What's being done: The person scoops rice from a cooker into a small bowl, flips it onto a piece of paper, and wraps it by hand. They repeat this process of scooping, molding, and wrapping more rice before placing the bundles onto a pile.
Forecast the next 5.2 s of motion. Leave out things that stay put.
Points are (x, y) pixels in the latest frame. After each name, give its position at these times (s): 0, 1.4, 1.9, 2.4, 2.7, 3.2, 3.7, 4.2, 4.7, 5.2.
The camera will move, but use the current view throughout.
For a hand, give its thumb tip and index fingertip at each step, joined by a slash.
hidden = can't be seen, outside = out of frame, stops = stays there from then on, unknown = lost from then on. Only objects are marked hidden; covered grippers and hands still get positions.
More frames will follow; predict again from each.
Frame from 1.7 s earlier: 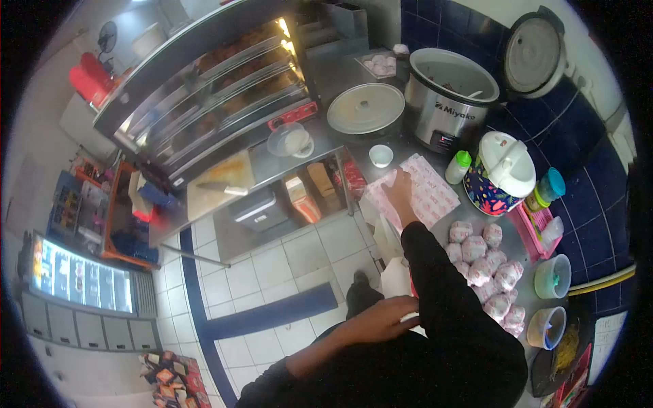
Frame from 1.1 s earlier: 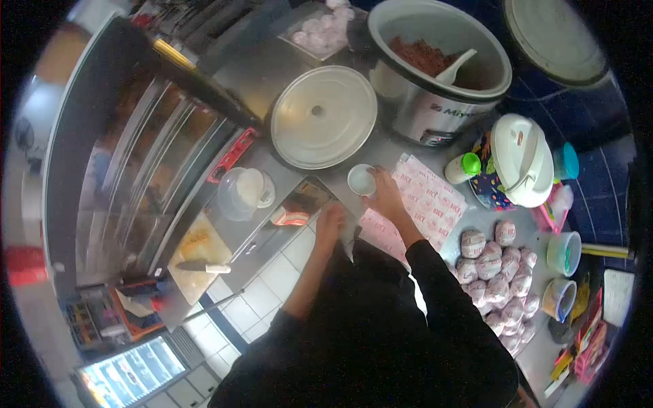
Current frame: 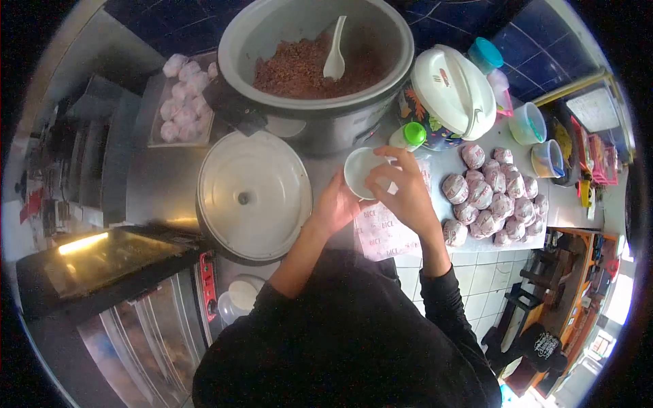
small white bowl: (366, 172) (305, 177) (308, 172) (304, 175) (306, 172) (293, 171) (266, 176) (213, 52) (285, 21) (249, 22)
white plastic rice paddle: (336, 54) (336, 54) (336, 54) (335, 58) (320, 26) (332, 61) (331, 80) (335, 48) outside outside
portion of red rice: hidden hidden hidden hidden hidden hidden hidden (325, 52) (291, 13) (262, 18)
left hand: (335, 160)/(366, 153) (287, 166)/(320, 159) (289, 161)/(320, 157) (280, 163)/(318, 153) (282, 160)/(319, 151) (272, 164)/(304, 147) (240, 171)/(277, 149) (203, 64)/(212, 43) (262, 19)/(284, 12) (223, 20)/(251, 11)
right hand: (375, 184)/(379, 176) (151, 104)/(128, 89) (241, 84)/(238, 67) (344, 43)/(346, 41) (334, 22)/(340, 21) (347, 49)/(350, 48) (343, 76)/(345, 76) (351, 42)/(366, 46) (335, 18)/outside outside

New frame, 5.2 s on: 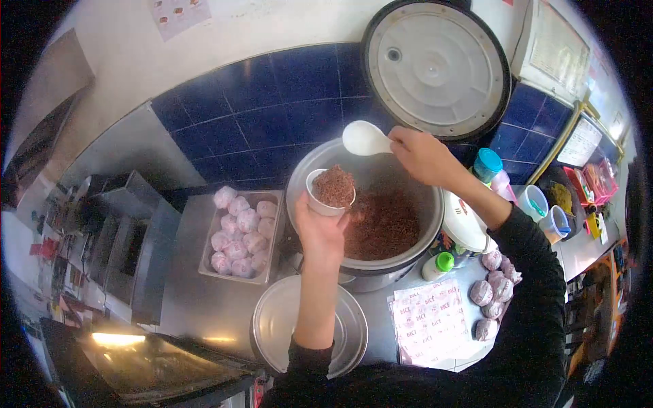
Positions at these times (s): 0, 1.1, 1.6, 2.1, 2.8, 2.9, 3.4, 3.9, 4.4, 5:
small white bowl: (330, 194) (308, 200) (328, 205) (354, 202) (361, 195) (362, 191) (374, 186) (353, 179) (356, 181) (359, 192)
white plastic rice paddle: (371, 141) (373, 220) (391, 231) (390, 178) (417, 169) (406, 178) (405, 167) (410, 181) (405, 193) (414, 171)
portion of red rice: (334, 187) (310, 195) (331, 200) (368, 195) (368, 187) (366, 184) (380, 177) (357, 167) (357, 173) (362, 187)
left hand: (304, 187)/(320, 175) (280, 199)/(295, 179) (299, 201)/(318, 182) (341, 191)/(339, 177) (341, 179)/(361, 169) (341, 178)/(361, 171) (354, 174)/(371, 165) (335, 170)/(343, 161) (334, 169)/(353, 157) (337, 176)/(360, 166)
right hand: (399, 147)/(399, 139) (387, 207)/(386, 207) (397, 229)/(389, 230) (412, 188)/(415, 183) (441, 181)/(442, 174) (430, 187)/(424, 177) (423, 177)/(409, 179) (430, 197)/(425, 190) (428, 208)/(421, 197) (433, 185)/(427, 177)

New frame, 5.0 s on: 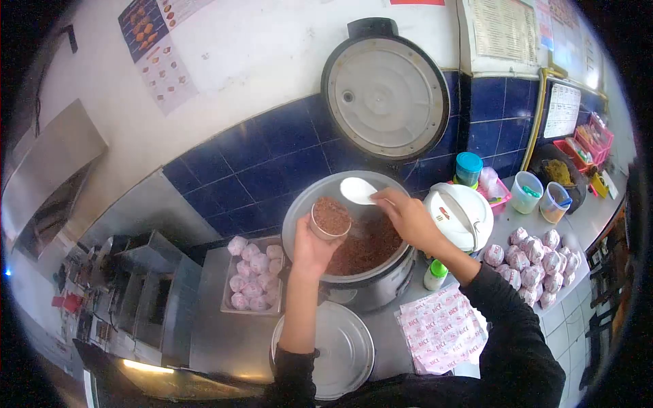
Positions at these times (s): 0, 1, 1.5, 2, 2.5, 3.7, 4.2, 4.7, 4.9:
small white bowl: (330, 219) (328, 223) (330, 218) (324, 215) (328, 214) (409, 335) (448, 323) stops
white plastic rice paddle: (363, 192) (343, 185) (344, 200) (362, 194) (346, 200) (367, 234) stops
portion of red rice: (332, 215) (329, 219) (330, 214) (324, 211) (326, 210) (411, 332) hidden hidden hidden
left hand: (309, 210)/(328, 199) (308, 217)/(326, 207) (307, 213)/(326, 200) (304, 214)/(323, 201) (308, 212)/(323, 197) (387, 323)/(410, 314) (453, 326)/(452, 311) (456, 331)/(450, 313) (457, 330)/(448, 313)
right hand: (381, 199)/(378, 194) (363, 193)/(358, 192) (364, 206)/(359, 205) (386, 199)/(379, 195) (371, 208)/(364, 203) (391, 210)/(380, 198) (484, 326)/(479, 322) (483, 338)/(483, 327) (478, 348)/(475, 337)

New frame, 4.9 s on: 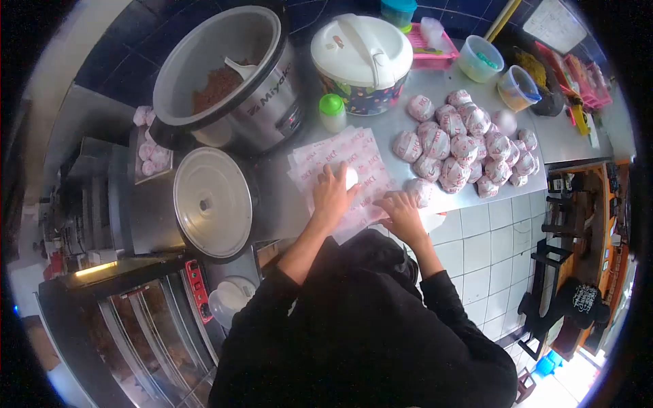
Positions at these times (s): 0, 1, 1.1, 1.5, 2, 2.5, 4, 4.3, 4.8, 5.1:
small white bowl: (344, 178) (282, 212) stops
pink printed wrapping paper sheet: (345, 185) (337, 183) (337, 183) (339, 185) (346, 195) (346, 193) (348, 200) stops
portion of red rice: hidden (336, 186) (336, 186) (336, 186) (345, 199) (344, 199) hidden hidden hidden hidden
left hand: (356, 186)/(343, 162) (305, 227)/(271, 222) (326, 232)/(293, 212) (339, 225)/(341, 219) (350, 237)/(351, 232) (349, 234)/(347, 231) (333, 208)/(330, 201) (330, 206)/(327, 203) (330, 203)/(328, 192) (338, 211)/(335, 203)
right hand: (383, 215)/(378, 199) (349, 222)/(349, 216) (349, 223)/(349, 217) (375, 216)/(373, 212) (344, 164)/(339, 145) (344, 166)/(343, 156) (369, 207)/(368, 190) (371, 196)/(367, 191) (365, 196)/(361, 188) (366, 202)/(365, 188)

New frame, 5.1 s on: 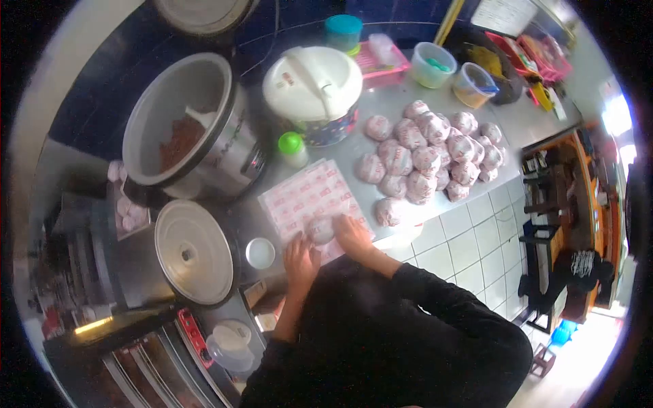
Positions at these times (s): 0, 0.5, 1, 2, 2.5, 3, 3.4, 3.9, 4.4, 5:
small white bowl: (260, 253) (260, 253) (260, 253) (260, 253) (260, 253) (260, 253) (260, 252) (262, 232) (234, 223) (220, 224)
white plastic rice paddle: (202, 117) (202, 117) (202, 117) (202, 117) (202, 117) (202, 117) (202, 117) (202, 117) (213, 121) (215, 100)
pink printed wrapping paper sheet: (320, 231) (324, 227) (333, 223) (385, 131) (385, 134) (371, 137) (362, 142) stops
left hand: (313, 244)/(309, 237) (310, 235)/(310, 234) (329, 234)/(325, 225) (289, 271)/(276, 258) (280, 273)/(267, 261) (284, 265)/(262, 265) (276, 248)/(240, 250) (273, 245)/(245, 218) (237, 242)/(233, 205) (221, 245)/(221, 204)
right hand: (339, 230)/(335, 217) (341, 230)/(339, 215) (342, 210)/(332, 207) (381, 129)/(377, 114) (380, 135)/(377, 120) (366, 135)/(359, 127) (351, 152)/(346, 139) (177, 105)/(176, 106) (202, 112)/(201, 110) (218, 94)/(221, 88)

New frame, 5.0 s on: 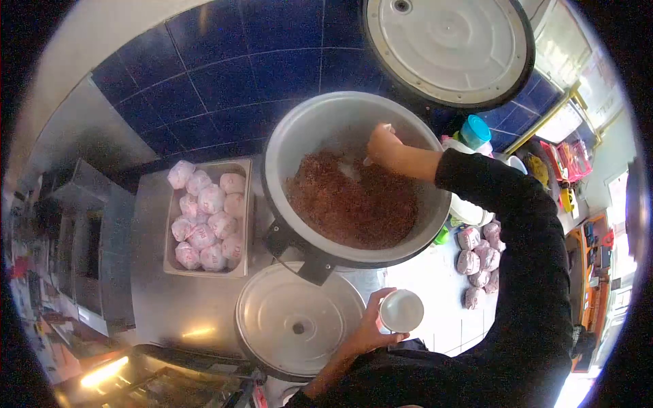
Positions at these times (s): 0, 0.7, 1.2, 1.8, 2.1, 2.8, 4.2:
small white bowl: (401, 311) (386, 311) (374, 310) (359, 311) (348, 316) (344, 191) (335, 158)
white plastic rice paddle: (371, 157) (381, 175) (373, 193) (367, 213) (368, 218) (402, 132) (416, 141)
portion of red rice: hidden hidden hidden hidden hidden (384, 141) (353, 144)
right hand: (383, 154)/(388, 149) (399, 164)/(399, 162) (388, 183)/(386, 179) (377, 213)/(374, 210) (379, 224)/(371, 221) (417, 118)/(414, 114) (443, 147)/(445, 147)

